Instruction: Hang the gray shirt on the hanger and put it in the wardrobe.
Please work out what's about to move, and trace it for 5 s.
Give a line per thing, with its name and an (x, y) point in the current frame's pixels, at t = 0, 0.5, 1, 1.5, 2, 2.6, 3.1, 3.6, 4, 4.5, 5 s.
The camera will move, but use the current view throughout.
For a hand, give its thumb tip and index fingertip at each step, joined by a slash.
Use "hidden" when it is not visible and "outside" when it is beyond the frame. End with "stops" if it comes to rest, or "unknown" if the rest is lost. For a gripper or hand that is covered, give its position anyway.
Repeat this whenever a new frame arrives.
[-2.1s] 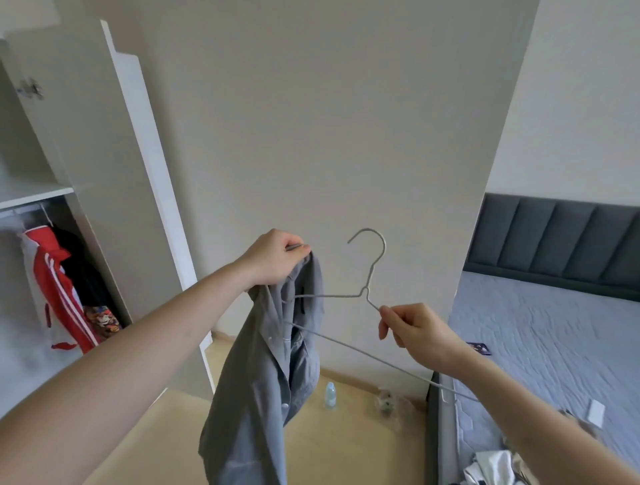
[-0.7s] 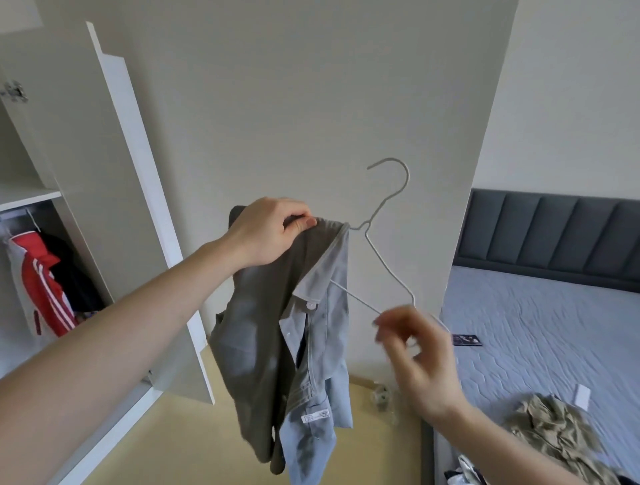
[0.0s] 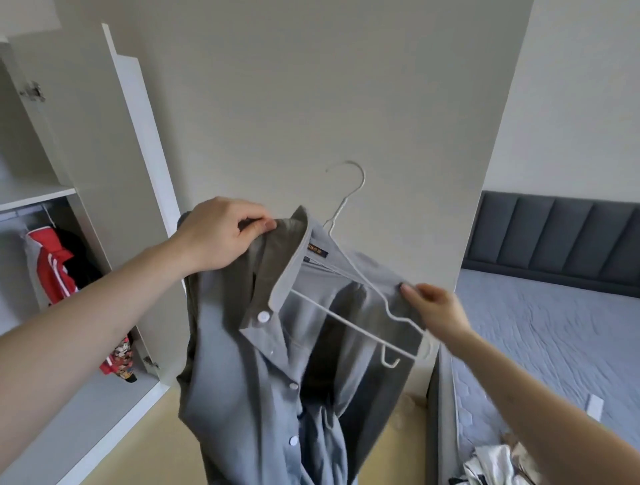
gray button-up shirt: (285, 350) (327, 326) (363, 292) (320, 319) (185, 326) (92, 314) (79, 294) (46, 293) (20, 291) (17, 286) (26, 280)
white wire hanger: (325, 250) (330, 215) (344, 180) (288, 233) (147, 259) (49, 239) (7, 238) outside outside hidden hidden
left hand: (272, 218)/(263, 227) (287, 216)/(285, 226) (300, 196)/(298, 204) (250, 246)/(254, 254) (111, 276)/(115, 267) (86, 262)/(92, 281) (35, 265)/(43, 273) (10, 265)/(11, 266) (0, 262)/outside outside (6, 240)/(7, 244)
right hand: (401, 285)/(405, 305) (358, 227)/(369, 240) (419, 236)/(418, 233) (357, 263)/(366, 277) (225, 281)/(234, 291) (116, 280)/(115, 287) (83, 264)/(78, 262) (74, 254)/(71, 251) (48, 250)/(46, 245) (45, 252)/(44, 249) (54, 245)/(53, 243)

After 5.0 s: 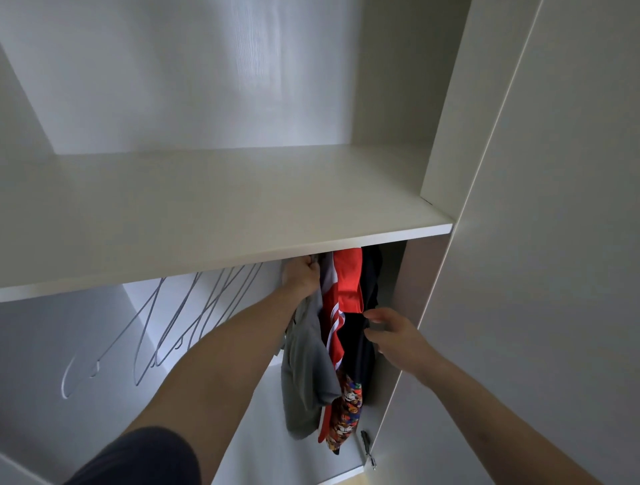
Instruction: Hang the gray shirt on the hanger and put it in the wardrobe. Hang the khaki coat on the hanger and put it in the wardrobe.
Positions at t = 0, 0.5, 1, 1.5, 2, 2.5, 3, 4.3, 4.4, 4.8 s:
gray button-up shirt: (307, 360) (307, 373) (309, 368) (309, 368) (309, 368) (309, 368) (309, 368) (309, 368) hidden hidden
white wire hanger: hidden hidden hidden hidden (238, 309) (253, 311) (281, 315) hidden hidden hidden
left hand: (312, 264)/(310, 273) (315, 272)/(316, 282) (238, 334)/(231, 314) (220, 334)/(218, 324) (256, 323)/(233, 302) (256, 313)/(256, 316) (286, 332)/(284, 334) unknown
right hand: (369, 329)/(366, 311) (372, 333)/(367, 318) (336, 344)/(329, 330) (304, 356)/(302, 340) (304, 369)/(300, 353) (313, 373)/(309, 358) (320, 403)/(318, 385) unknown

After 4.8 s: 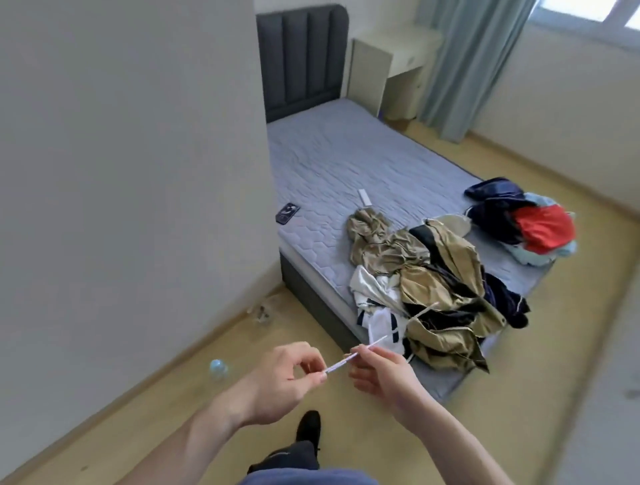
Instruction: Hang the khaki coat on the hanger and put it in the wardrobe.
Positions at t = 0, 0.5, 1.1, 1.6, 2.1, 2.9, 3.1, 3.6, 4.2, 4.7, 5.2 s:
white wire hanger: (350, 358) (513, 321) (550, 303) (501, 314) (501, 298) (554, 227) (539, 197) (620, 69) (602, 126) (575, 164) (542, 236)
khaki and black coat: (447, 295) (447, 295) (447, 295) (447, 295) (442, 299) (490, 273) (479, 274) (454, 227) (426, 255) (430, 276) (390, 341)
left hand: (324, 373)/(323, 379) (438, 301)/(439, 304) (451, 315)/(450, 316) (430, 330)/(424, 327) (440, 333)/(427, 333) (569, 199)/(553, 215) (629, 161)/(613, 172) (506, 98)/(491, 81) (555, 288)/(508, 250) (483, 169)/(478, 200) (551, 147)/(527, 181)
right hand: (358, 350)/(348, 358) (515, 332)/(502, 327) (550, 309)/(541, 304) (505, 324)/(498, 319) (507, 308)/(499, 305) (543, 265)/(548, 248) (538, 236)/(548, 230) (593, 110)/(612, 109) (560, 144)/(582, 134) (539, 152)/(545, 155) (541, 304)/(504, 265)

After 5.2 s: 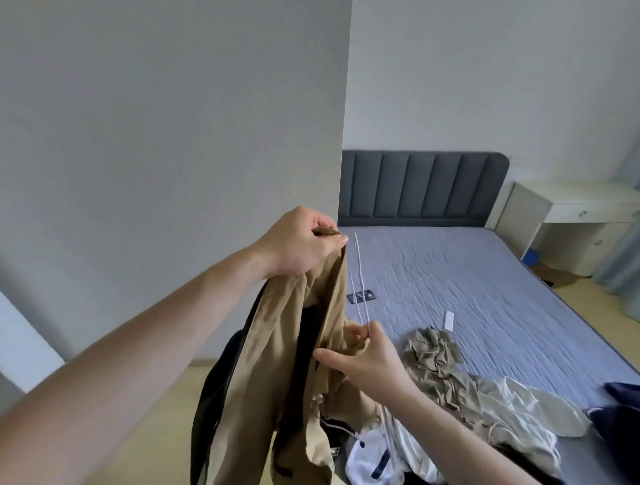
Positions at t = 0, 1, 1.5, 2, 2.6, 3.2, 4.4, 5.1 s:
white wire hanger: (366, 320) (390, 261) (400, 233) (404, 253) (381, 268) (380, 278) (368, 295) (352, 298)
khaki and black coat: (280, 380) (292, 353) (345, 353) (316, 344) (249, 364) (238, 367) (227, 361) (265, 351)
left hand: (343, 235)/(322, 251) (289, 257)/(264, 244) (278, 265)/(277, 274) (300, 206)/(282, 228) (251, 225)/(234, 238) (235, 222)/(221, 237) (249, 212)/(218, 227) (282, 300)/(267, 312)
right hand: (313, 356)/(349, 341) (375, 293)/(393, 295) (394, 263)/(417, 264) (398, 272)/(421, 290) (410, 273)/(396, 285) (411, 282)/(396, 299) (398, 298)/(385, 314) (364, 304)/(367, 338)

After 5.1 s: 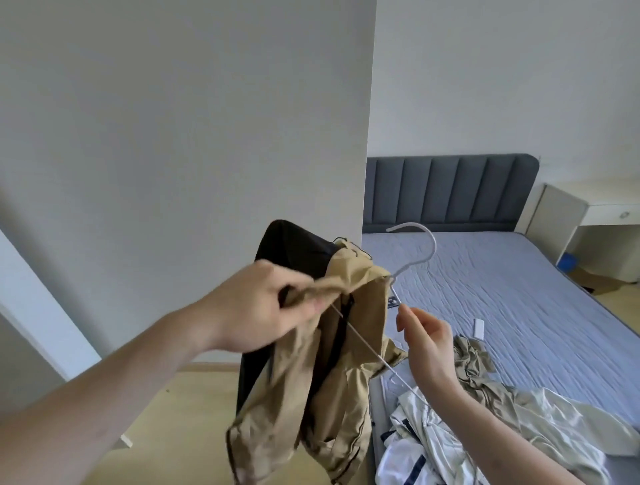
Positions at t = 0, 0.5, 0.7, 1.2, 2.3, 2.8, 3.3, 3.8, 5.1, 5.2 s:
white wire hanger: (388, 300) (394, 291) (404, 289) (398, 246) (320, 198) (343, 202) (311, 235) (205, 269) outside outside
khaki and black coat: (305, 350) (317, 337) (317, 342) (316, 350) (310, 308) (332, 321) (301, 338) (226, 368) outside outside
left hand: (326, 299)/(311, 311) (333, 255)/(326, 234) (343, 247)/(320, 250) (323, 216)/(302, 227) (270, 216)/(257, 238) (277, 213)/(258, 234) (244, 245)/(233, 261) (144, 300)/(139, 288) outside outside
right hand: (400, 305)/(403, 340) (409, 299)/(408, 332) (418, 302)/(410, 318) (388, 373)/(402, 358) (344, 243)/(344, 238) (378, 271)/(375, 268) (368, 277)/(377, 290) (280, 297)/(292, 309) outside outside

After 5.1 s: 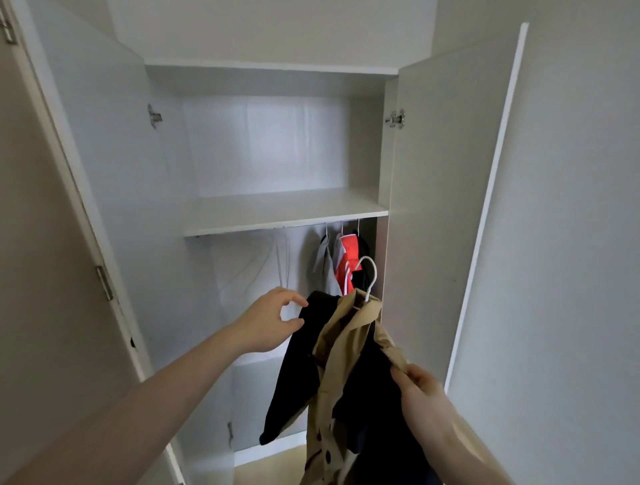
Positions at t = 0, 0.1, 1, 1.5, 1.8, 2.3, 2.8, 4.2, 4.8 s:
white wire hanger: (366, 298) (355, 285) (323, 239) (320, 237) (321, 235) hidden hidden hidden hidden
khaki and black coat: (350, 395) (341, 361) (318, 258) (306, 255) (306, 262) (317, 255) (318, 258) (318, 259) (310, 243)
left hand: (302, 319)/(308, 306) (296, 303)/(301, 291) (275, 219)/(276, 212) (283, 215)/(277, 213) stops
right hand: (394, 368)/(383, 377) (379, 347)/(368, 348) (334, 273)/(332, 271) (326, 265)/(324, 264) (328, 263)/(326, 265) (330, 250)/(328, 243) (330, 256)/(332, 253) (327, 253)/(328, 246) (288, 266)/(290, 264)

